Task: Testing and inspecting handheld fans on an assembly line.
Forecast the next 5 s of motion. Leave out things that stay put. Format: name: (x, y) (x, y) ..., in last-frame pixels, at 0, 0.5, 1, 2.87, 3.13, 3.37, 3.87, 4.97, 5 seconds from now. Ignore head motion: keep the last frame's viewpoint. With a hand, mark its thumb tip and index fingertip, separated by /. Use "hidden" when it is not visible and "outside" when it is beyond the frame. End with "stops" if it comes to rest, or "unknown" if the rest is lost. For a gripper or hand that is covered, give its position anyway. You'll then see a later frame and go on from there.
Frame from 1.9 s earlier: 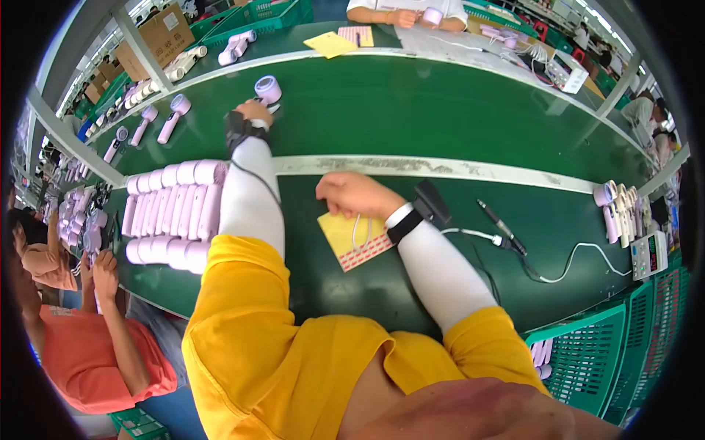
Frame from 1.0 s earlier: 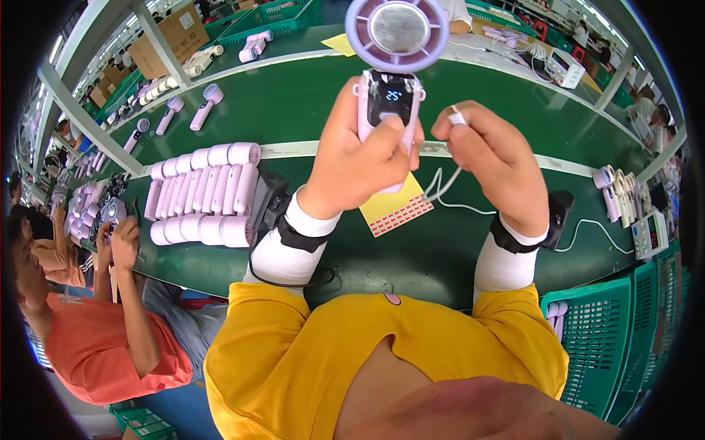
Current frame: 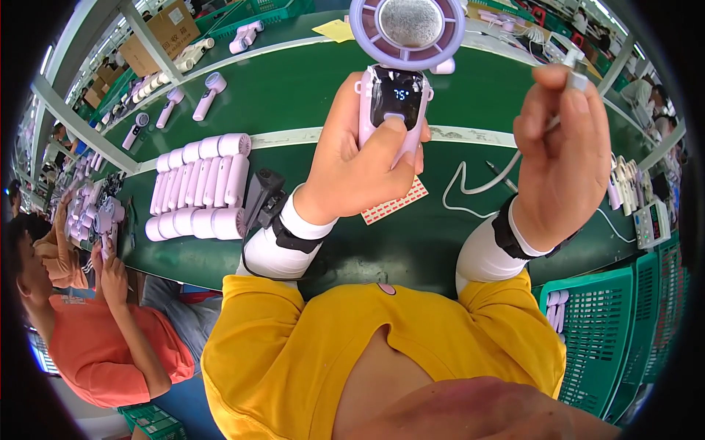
lilac handheld fan: (398, 86) (399, 86) (408, 102) (244, 162) (236, 163) (220, 161) (222, 183) stops
lilac handheld fan: (208, 96) (208, 96) (208, 96) (208, 96) (208, 96) (208, 96) (208, 96) (438, 112) (444, 118)
white charging cable: (485, 185) (486, 272) (501, 268) (494, 240) (491, 225) (489, 215) (491, 203) (471, 131) (473, 133)
left hand: (405, 137)/(403, 90) (410, 138)/(404, 93) (411, 133)/(411, 97) (250, 179)/(253, 176) (237, 177)/(240, 175) (220, 177)/(224, 175) (280, 129)/(281, 125) (440, 136)/(438, 115) (445, 145)/(443, 121)
right hand: (579, 97)/(544, 68) (591, 393)/(583, 369) (605, 372)/(597, 335) (614, 332)/(617, 333) unknown

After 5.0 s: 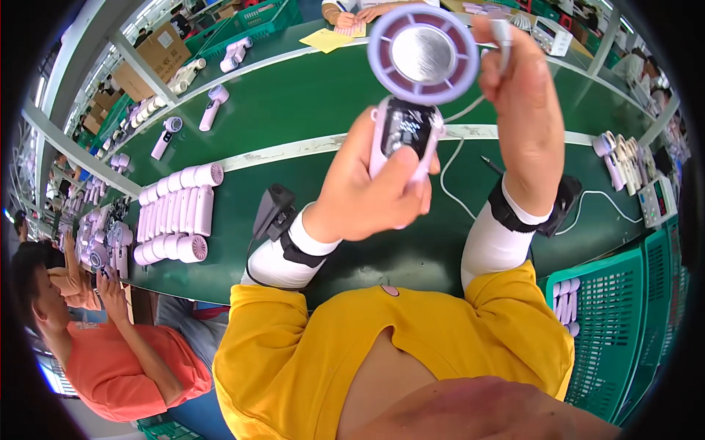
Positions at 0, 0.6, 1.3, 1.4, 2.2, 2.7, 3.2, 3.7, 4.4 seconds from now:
lilac handheld fan: (410, 119) (393, 172) (206, 314) (234, 381) (316, 182) (264, 171) (227, 206) (233, 212) (214, 239)
white charging cable: (454, 134) (425, 231) (464, 166) (453, 166) (427, 241) (419, 219) (421, 215) (459, 189) (466, 186)
left hand: (417, 155)/(416, 122) (418, 170)/(408, 121) (226, 351)/(217, 262) (275, 397)/(219, 341) (312, 183)/(351, 134) (344, 194)/(354, 113) (360, 172)/(315, 77) (273, 152)/(298, 141) (212, 202)/(198, 179)
right hand: (532, 53)/(487, 23) (437, 62)/(411, 67) (509, 72)/(493, 46) (491, 65)/(479, 52) (402, 188)/(407, 196) (389, 147)/(408, 163) (385, 142)/(393, 155) (574, 93)/(552, 76) (593, 118)/(582, 87)

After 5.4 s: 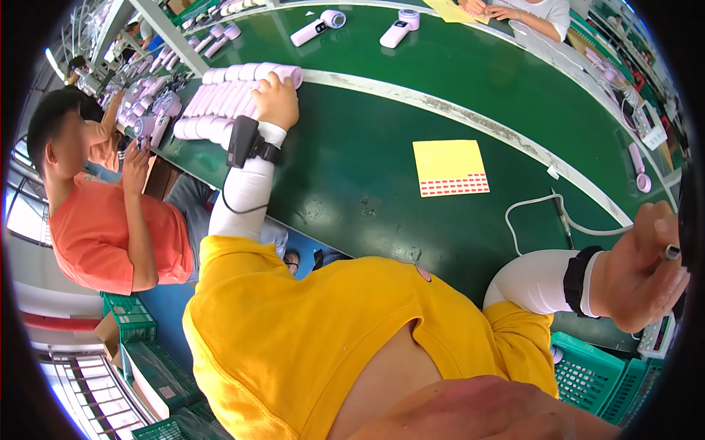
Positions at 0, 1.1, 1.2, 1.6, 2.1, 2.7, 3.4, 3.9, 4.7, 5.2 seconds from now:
lilac handheld fan: (400, 27) (450, 19) (468, 36) (502, 110) (511, 80) (515, 84) (556, 113) (527, 117) (155, 189) (193, 189)
white charging cable: (556, 198) (550, 160) (551, 161) (527, 148) (514, 159) (515, 157) (516, 196) (494, 192) (536, 166) (525, 155)
left hand: (297, 97)/(289, 84) (461, 59)/(463, 48) (466, 85)/(471, 68) (467, 171)/(501, 121) (460, 178)/(495, 112) (459, 177)/(498, 112) (478, 193)/(484, 142) (484, 180)/(502, 127) (193, 329)/(153, 195) (275, 241)/(239, 127)

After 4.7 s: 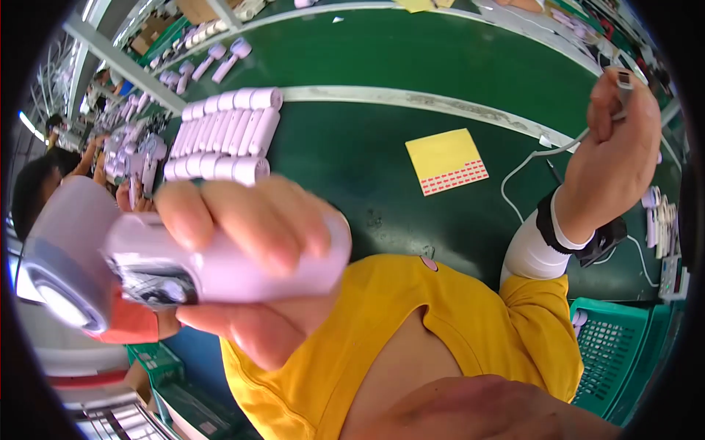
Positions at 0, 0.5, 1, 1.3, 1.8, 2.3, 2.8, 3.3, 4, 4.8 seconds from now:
lilac handheld fan: (171, 264) (219, 268) (441, 93) (437, 69) (435, 66) (183, 290) (392, 28) (424, 49) stops
lilac handheld fan: (231, 59) (231, 59) (231, 59) (231, 59) (231, 59) (231, 59) (231, 59) (231, 59) (295, 4) (489, 100)
white charging cable: (531, 156) (520, 152) (496, 175) (489, 165) (492, 161) (531, 149) (544, 160) (538, 151) (528, 137) (525, 133)
left hand: (258, 396)/(182, 291) (310, 302)/(249, 209) (418, 131)/(461, 86) (428, 115)/(442, 65) (439, 112)/(445, 43) (276, 361)/(212, 322) (405, 41)/(397, 28) (362, 42)/(352, 36) (330, 20)/(329, 22) (476, 121)/(493, 101)
right hand: (634, 91)/(613, 68) (576, 72)/(562, 57) (499, 125)/(498, 138) (474, 96)/(481, 114) (474, 86)/(477, 103) (612, 84)/(594, 78) (671, 161)/(654, 125) (670, 168)/(651, 136) (667, 184)/(646, 141) (609, 90)/(591, 84)

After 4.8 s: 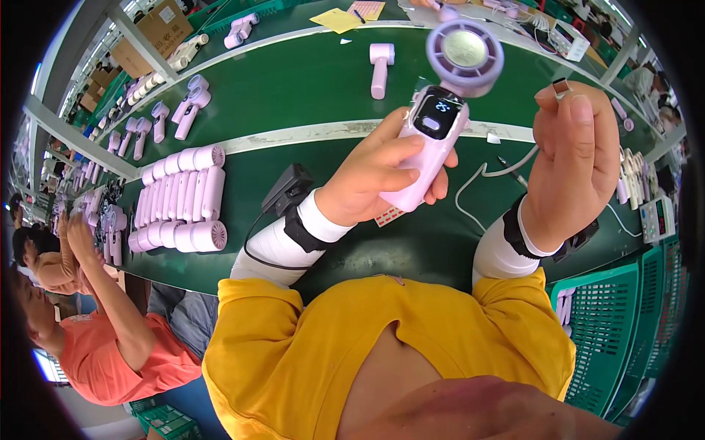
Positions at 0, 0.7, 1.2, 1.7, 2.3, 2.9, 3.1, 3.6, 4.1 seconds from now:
lilac handheld fan: (438, 115) (392, 115) (409, 125) (424, 143) (408, 184) (214, 92) (119, 348) (137, 277) (460, 140)
white charging cable: (484, 169) (468, 172) (453, 160) (453, 170) (440, 233) (507, 167) (518, 173) (491, 180) (467, 208)
left hand: (427, 156)/(443, 125) (402, 160)/(404, 108) (411, 182)/(416, 126) (426, 189)/(429, 133) (417, 196)/(410, 138) (191, 181)/(246, 64) (186, 404)/(93, 346) (235, 436)/(180, 383) (365, 125)/(392, 95)
right hand: (580, 104)/(557, 97) (559, 85)/(539, 76) (506, 57)/(480, 52) (506, 59)/(467, 37) (482, 81)/(430, 58) (589, 125)/(578, 115) (600, 132)/(580, 120) (483, 98)/(472, 90) (451, 128)/(440, 140)

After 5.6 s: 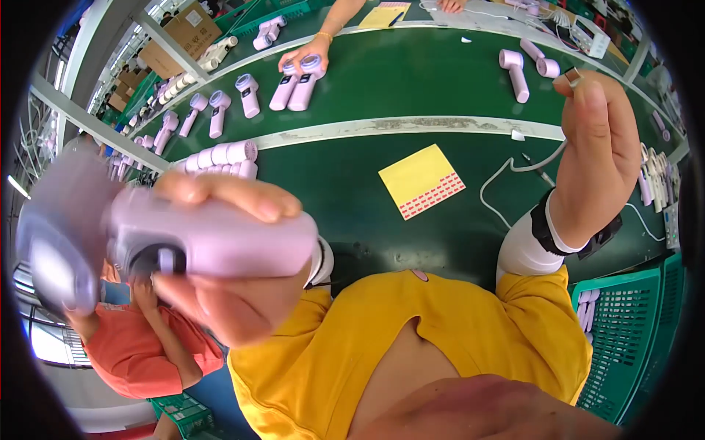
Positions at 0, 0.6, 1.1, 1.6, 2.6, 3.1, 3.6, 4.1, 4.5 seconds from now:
lilac handheld fan: (160, 236) (416, 55) (429, 70) stops
lilac handheld fan: (248, 96) (248, 96) (248, 96) (246, 98) (465, 56) (457, 69) (485, 73) (478, 76) (471, 77)
lilac handheld fan: (218, 113) (218, 113) (218, 113) (218, 113) (404, 66) (379, 72) (397, 77) stops
white charging cable: (509, 163) (522, 167) (524, 156) (509, 151) (469, 172) (465, 181) (467, 203) (463, 207) (463, 208)
left hand: (173, 341)/(165, 276) (438, 82)/(425, 64) (312, 69)/(303, 71) (256, 103)/(240, 106) (402, 89)/(388, 54) (388, 87)/(393, 69) (407, 116)/(408, 59) (403, 121)/(392, 54) (403, 126)/(392, 54)
right hand: (594, 101)/(571, 82) (675, 167)/(650, 131) (668, 144)/(643, 121) (650, 123)/(623, 103) (459, 51)/(438, 56) (457, 75)/(430, 68) (486, 91)/(456, 66) (467, 102)/(451, 71) (463, 97)/(445, 74)

